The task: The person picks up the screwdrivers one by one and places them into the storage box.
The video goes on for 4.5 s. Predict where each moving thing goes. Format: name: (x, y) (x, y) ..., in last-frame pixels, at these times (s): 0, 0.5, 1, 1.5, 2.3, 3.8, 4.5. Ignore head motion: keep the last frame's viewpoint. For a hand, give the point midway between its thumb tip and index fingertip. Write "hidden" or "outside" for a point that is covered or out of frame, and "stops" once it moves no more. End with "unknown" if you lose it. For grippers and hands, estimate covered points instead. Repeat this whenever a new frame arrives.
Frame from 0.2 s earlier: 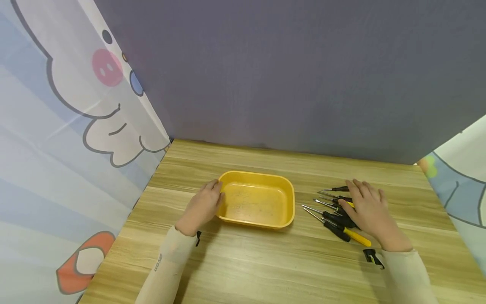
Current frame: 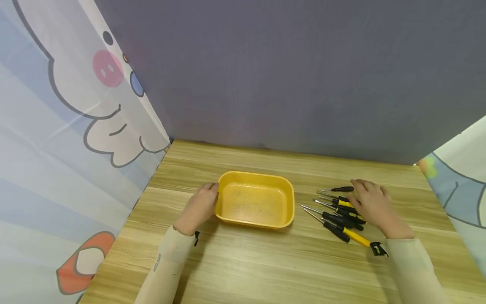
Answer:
small black screwdriver: (337, 190) (337, 189) (338, 187) (335, 186) (315, 182) (255, 215) (256, 222)
right hand: (354, 192) (353, 190) (352, 192) (349, 190) (329, 189) (266, 220) (267, 215)

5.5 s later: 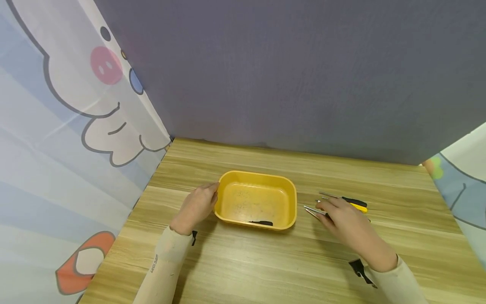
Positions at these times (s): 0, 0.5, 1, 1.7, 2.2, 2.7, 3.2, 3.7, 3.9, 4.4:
yellow-handled screwdriver: (352, 235) (352, 235) (352, 235) (352, 234) (352, 234) (350, 228) (326, 208) (291, 196) (279, 197) (262, 209)
right hand: (318, 215) (344, 223) (364, 242) (363, 246) (362, 244) (360, 239) (337, 217) (301, 204) (288, 205) (272, 215)

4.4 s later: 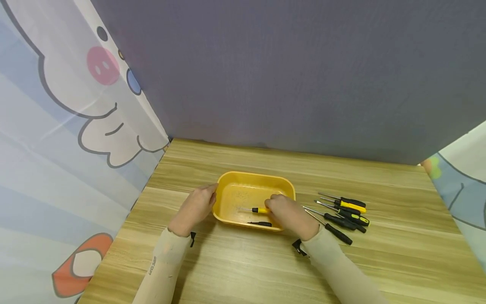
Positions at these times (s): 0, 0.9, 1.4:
right hand: (270, 216) (272, 217) (291, 215)

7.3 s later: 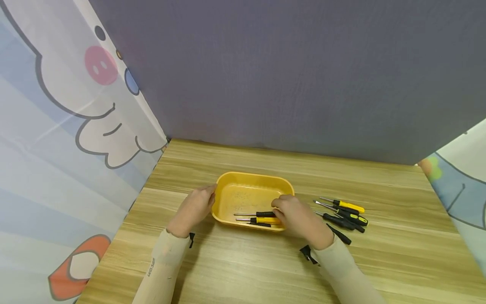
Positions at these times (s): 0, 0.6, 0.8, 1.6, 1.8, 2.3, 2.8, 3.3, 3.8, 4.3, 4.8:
thick black-handled screwdriver: (329, 218) (329, 218) (329, 218) (329, 218) (329, 218) (329, 218) (329, 217) (329, 217) (328, 212) (327, 201) (306, 193)
right hand: (274, 214) (298, 206) (308, 206) (339, 220) (343, 226) (345, 229) (345, 228) (346, 226) (346, 220) (343, 211) (322, 201)

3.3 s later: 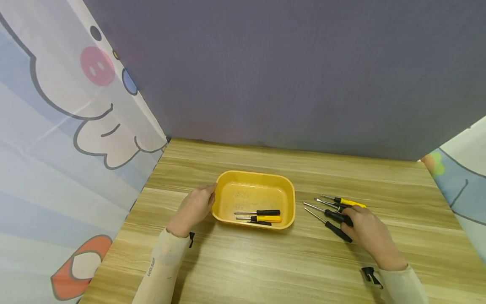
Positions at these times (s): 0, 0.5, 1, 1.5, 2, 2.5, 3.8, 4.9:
thick black-handled screwdriver: (330, 215) (329, 209) (327, 199) (306, 191) (273, 190) (261, 196) (260, 205) (260, 204)
right hand: (347, 224) (347, 218) (344, 209) (322, 199) (287, 196) (274, 202) (276, 205) (323, 213)

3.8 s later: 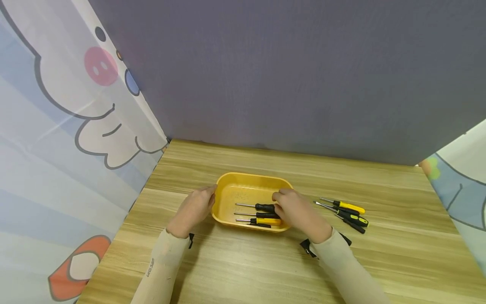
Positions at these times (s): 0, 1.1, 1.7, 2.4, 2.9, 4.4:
long black-handled screwdriver: (328, 225) (328, 225) (328, 225) (329, 226) (328, 228) (305, 197)
right hand: (276, 207) (323, 215) (343, 235) (340, 243) (340, 242) (320, 209)

